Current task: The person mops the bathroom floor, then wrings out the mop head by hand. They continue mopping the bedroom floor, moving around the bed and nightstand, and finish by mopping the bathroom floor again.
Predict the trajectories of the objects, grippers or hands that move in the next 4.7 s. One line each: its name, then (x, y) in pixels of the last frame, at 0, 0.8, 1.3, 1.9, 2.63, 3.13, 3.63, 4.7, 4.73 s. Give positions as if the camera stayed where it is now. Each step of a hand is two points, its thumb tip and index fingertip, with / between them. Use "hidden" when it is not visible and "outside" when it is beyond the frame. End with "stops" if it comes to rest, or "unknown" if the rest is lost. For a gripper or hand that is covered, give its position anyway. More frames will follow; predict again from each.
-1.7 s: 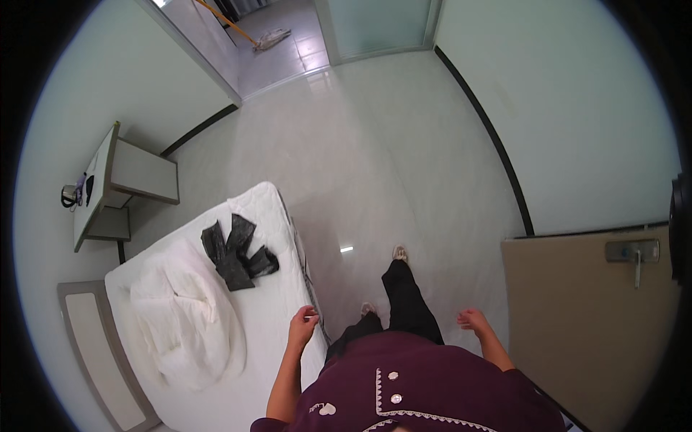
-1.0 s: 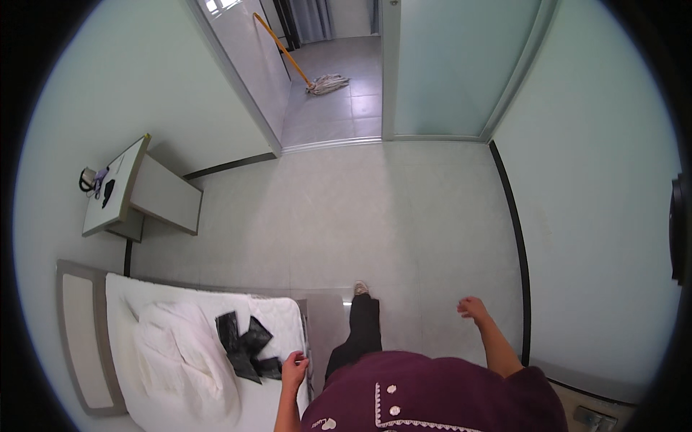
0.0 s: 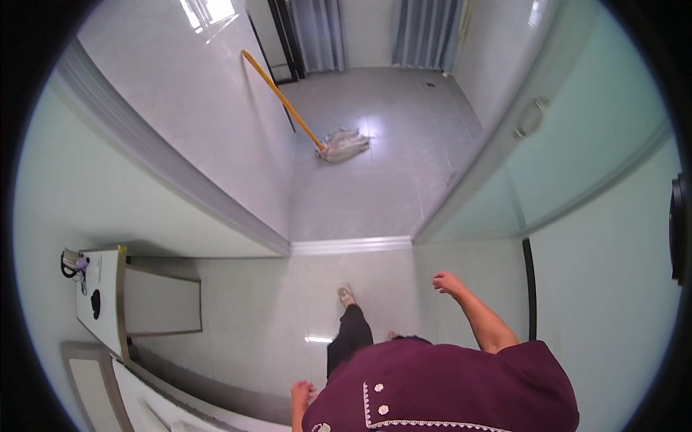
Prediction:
mop with orange wooden handle: (292, 111) (292, 111) (292, 111) (290, 117) (314, 45) (335, 12) (348, 29) (267, 67) (264, 69)
left hand: (309, 382)/(308, 379) (284, 228)/(282, 228) (296, 180)/(294, 183) (279, 91)/(269, 95) (320, 16)/(319, 15) outside (345, 1)/outside (275, 36)/(272, 34) (273, 37)/(270, 35)
right hand: (432, 280)/(432, 282) (368, 212)/(370, 216) (375, 149)/(378, 156) (425, 130)/(423, 134) (446, 109)/(444, 112) (375, 10)/(373, 12) outside (301, 1)/outside (300, 2)/(299, 2)

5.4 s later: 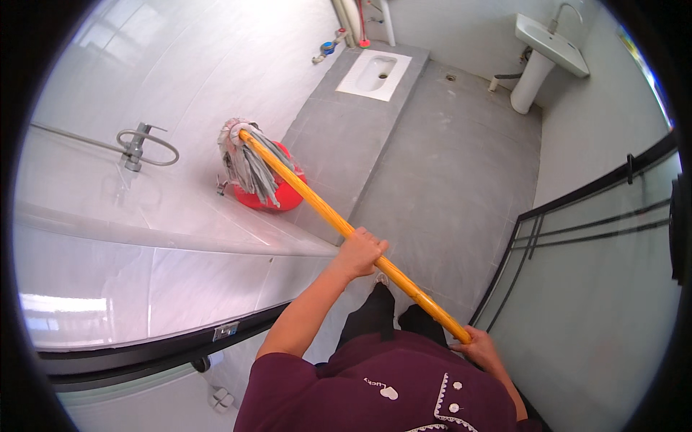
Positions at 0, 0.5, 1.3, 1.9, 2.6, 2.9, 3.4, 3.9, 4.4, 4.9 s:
mop with orange wooden handle: (335, 219) (320, 216) (323, 218) (317, 211) (326, 225) (333, 240) (329, 228) (311, 246) stops
left hand: (372, 259)/(376, 252) (342, 235)/(346, 230) (322, 215)/(324, 206) (309, 206)/(306, 196) (313, 214)/(321, 217) (336, 239)/(333, 242) (304, 186)/(298, 180) (227, 185)/(216, 182) (220, 180)/(203, 183) (220, 186)/(215, 180)
right hand: (450, 348)/(459, 339) (423, 319)/(433, 303) (390, 282)/(384, 273) (356, 250)/(360, 249) (384, 294)/(376, 274) (408, 322)/(402, 306) (415, 321)/(413, 306) (421, 318)/(423, 310) (433, 319)/(431, 311) (427, 316)/(429, 310)

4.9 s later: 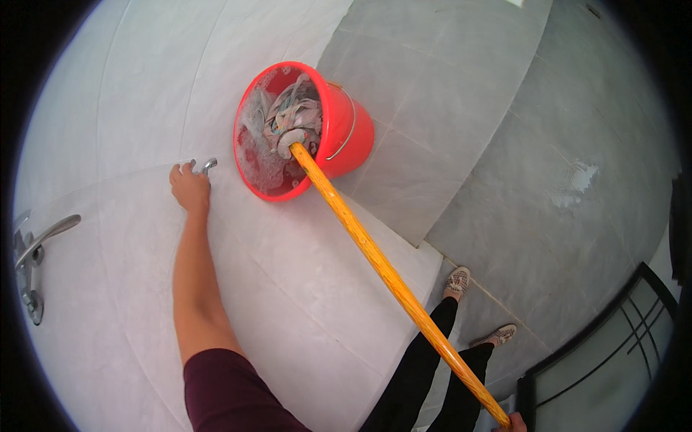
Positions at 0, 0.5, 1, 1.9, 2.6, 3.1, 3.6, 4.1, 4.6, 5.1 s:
mop with orange wooden handle: (376, 257) (376, 290) (371, 333) (455, 424) (531, 397) (519, 398) (525, 395) (521, 396) (526, 372) (560, 364)
small chrome tap handle: (192, 165) (185, 181) stops
left hand: (202, 172)/(192, 162) (317, 161)/(322, 169) (281, 154)/(276, 162) (460, 185)/(442, 193) (567, 351)/(563, 350) (537, 383)/(534, 381) (511, 336)/(517, 351) (547, 330)/(558, 338) (526, 351)/(534, 350) (556, 350)/(560, 353)
right hand: (500, 429)/(507, 416) outside outside outside outside (542, 415)/(535, 402) (531, 379)/(533, 362) (520, 409)/(508, 396) (566, 331)/(556, 314) (582, 328)/(585, 320)

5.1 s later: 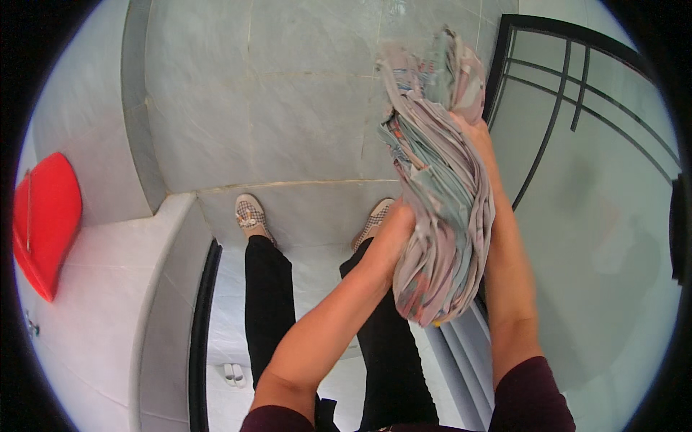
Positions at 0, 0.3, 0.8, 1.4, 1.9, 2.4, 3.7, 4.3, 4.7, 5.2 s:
mop with orange wooden handle: (441, 205) (437, 183) (429, 192) (429, 213) (462, 204) (437, 194) (428, 219) (418, 219) (440, 232) (504, 331)
left hand: (402, 188)/(427, 187) (414, 151)/(437, 152) (429, 192)/(448, 188) (393, 243)/(417, 220) (492, 204)/(454, 165) (430, 205)/(427, 169) (460, 214)/(434, 174) (434, 174)/(403, 150) (484, 225)/(441, 178) unknown
right hand: (435, 117)/(437, 103) (413, 88)/(426, 81) (463, 110)/(456, 80) (470, 79)/(423, 57) (442, 79)/(446, 70) (469, 55)/(453, 31) (383, 83)/(392, 81) (368, 81)/(377, 56) (439, 278)/(433, 264) (423, 360)/(439, 347)

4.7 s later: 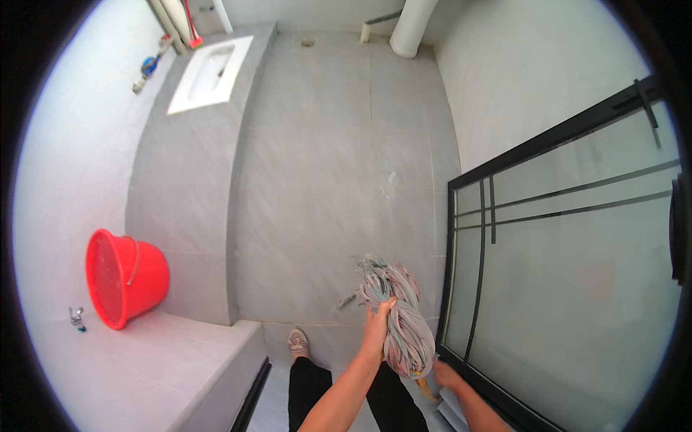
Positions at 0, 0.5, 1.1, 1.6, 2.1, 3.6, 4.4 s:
mop with orange wooden handle: (405, 329) (423, 343) (451, 377) outside outside (110, 403) (65, 374)
left hand: (391, 300)/(385, 295) (403, 307)/(379, 291) outside outside outside outside outside
right hand: (426, 371)/(421, 364) (419, 417)/(429, 406) (451, 401)/(456, 402) outside outside (117, 410)/(117, 410) (68, 379)/(67, 375)

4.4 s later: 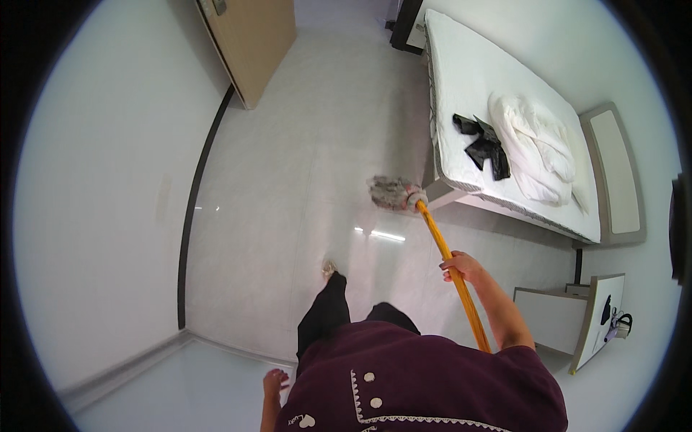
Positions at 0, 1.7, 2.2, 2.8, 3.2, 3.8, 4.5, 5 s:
mop with orange wooden handle: (449, 265) (360, 67) (362, 63) (374, 27) (335, 6) (339, 18) (343, 11) (376, 20)
left hand: (280, 374)/(280, 372) (348, 77)/(362, 78) (354, 80)/(357, 80) (370, 39)/(373, 39) (337, 17)/(337, 14) (346, 30)/(351, 28) (338, 24)/(342, 22) (367, 33)/(374, 33)
right hand: (439, 267)/(442, 264) (342, 80)/(356, 90) (338, 58)/(352, 69) (368, 19)/(377, 27) (352, 3)/(349, 7) (368, 5)/(365, 14) (355, 3)/(354, 12) (378, 9)/(381, 17)

